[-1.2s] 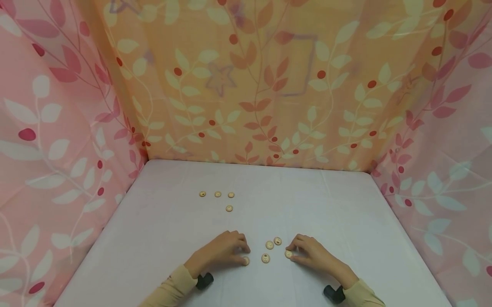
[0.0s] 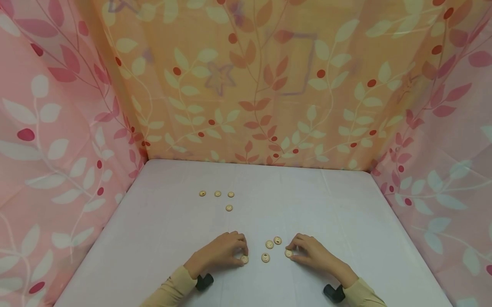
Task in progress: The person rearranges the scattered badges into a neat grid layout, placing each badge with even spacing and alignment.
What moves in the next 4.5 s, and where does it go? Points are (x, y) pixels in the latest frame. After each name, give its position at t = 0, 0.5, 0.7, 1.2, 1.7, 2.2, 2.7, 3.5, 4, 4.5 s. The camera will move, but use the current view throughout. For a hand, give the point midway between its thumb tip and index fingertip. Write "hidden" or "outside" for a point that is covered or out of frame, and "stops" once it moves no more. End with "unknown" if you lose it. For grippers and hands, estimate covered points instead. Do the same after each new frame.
round cream badge: (244, 259) (237, 249) (233, 242) (226, 228) (219, 219) (216, 211) (215, 207) (215, 207) (215, 206) hidden
left hand: (244, 263) (237, 251) (232, 244) (225, 230) (218, 221) (215, 213) (213, 209) (214, 208) (215, 207) (230, 216)

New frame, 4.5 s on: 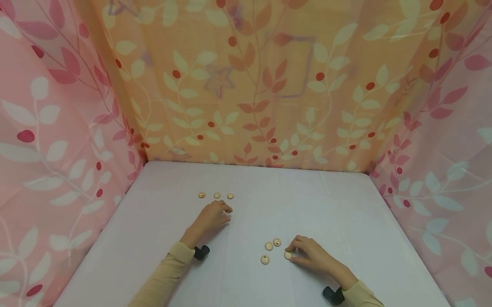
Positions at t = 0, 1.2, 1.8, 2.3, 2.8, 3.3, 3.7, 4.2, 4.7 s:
round cream badge with dark mark: (264, 259) (264, 259) (265, 260) (265, 260) (266, 260) (259, 253) (249, 244) (235, 236) (221, 231)
left hand: (229, 217) (261, 256) (265, 262) (266, 264) (265, 264) (259, 256) (249, 247) (235, 238) (220, 233)

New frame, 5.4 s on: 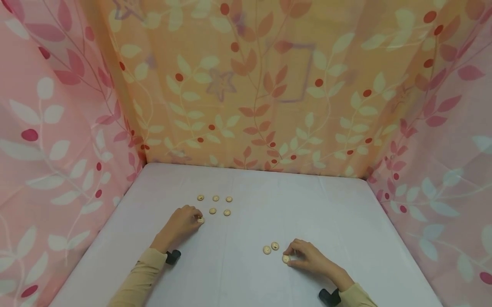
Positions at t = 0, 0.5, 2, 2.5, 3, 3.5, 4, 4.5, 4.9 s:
round cream badge with dark mark: (201, 220) (198, 210) hidden hidden (197, 209) stops
left hand: (200, 222) (196, 213) (201, 208) (216, 213) (234, 225) (251, 238) (263, 247) (268, 251) (268, 252)

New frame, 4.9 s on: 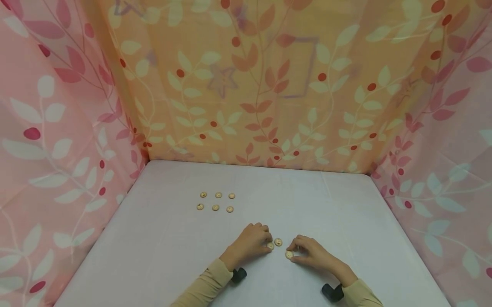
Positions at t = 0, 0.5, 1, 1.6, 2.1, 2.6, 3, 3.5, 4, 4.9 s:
round cream badge: (271, 246) (264, 243) (248, 235) (232, 226) (229, 225) stops
left hand: (271, 248) (264, 245) (247, 237) (231, 227) (228, 228) (228, 227) (240, 228) (258, 234) (272, 240) (278, 244)

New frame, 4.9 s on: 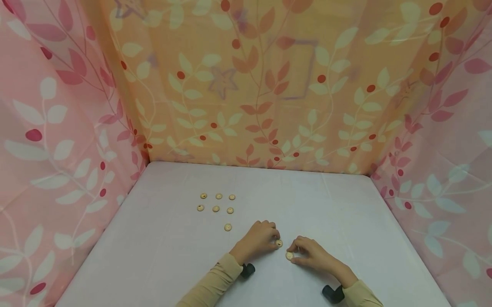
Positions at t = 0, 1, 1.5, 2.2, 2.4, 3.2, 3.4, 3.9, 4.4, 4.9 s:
round cream badge with dark mark: (279, 243) (278, 243) (268, 239) (249, 227) (244, 225) (227, 222) (222, 222) (208, 221) (198, 221) (196, 221)
left hand: (278, 245) (277, 245) (267, 240) (247, 230) (243, 229) (225, 225) (221, 225) (205, 224) (195, 224) (193, 224)

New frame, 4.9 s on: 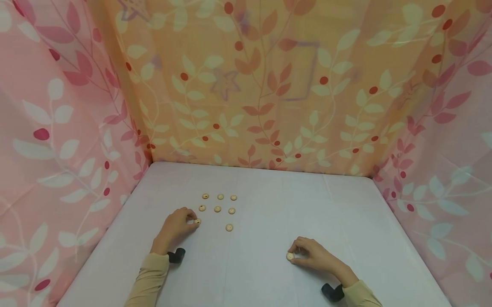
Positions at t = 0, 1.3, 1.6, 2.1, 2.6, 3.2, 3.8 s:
round cream badge: (290, 256) (246, 230) (237, 225) (223, 223) (215, 222) stops
right hand: (290, 260) (245, 233) (236, 228) (222, 225) (214, 223) (211, 224) (216, 220)

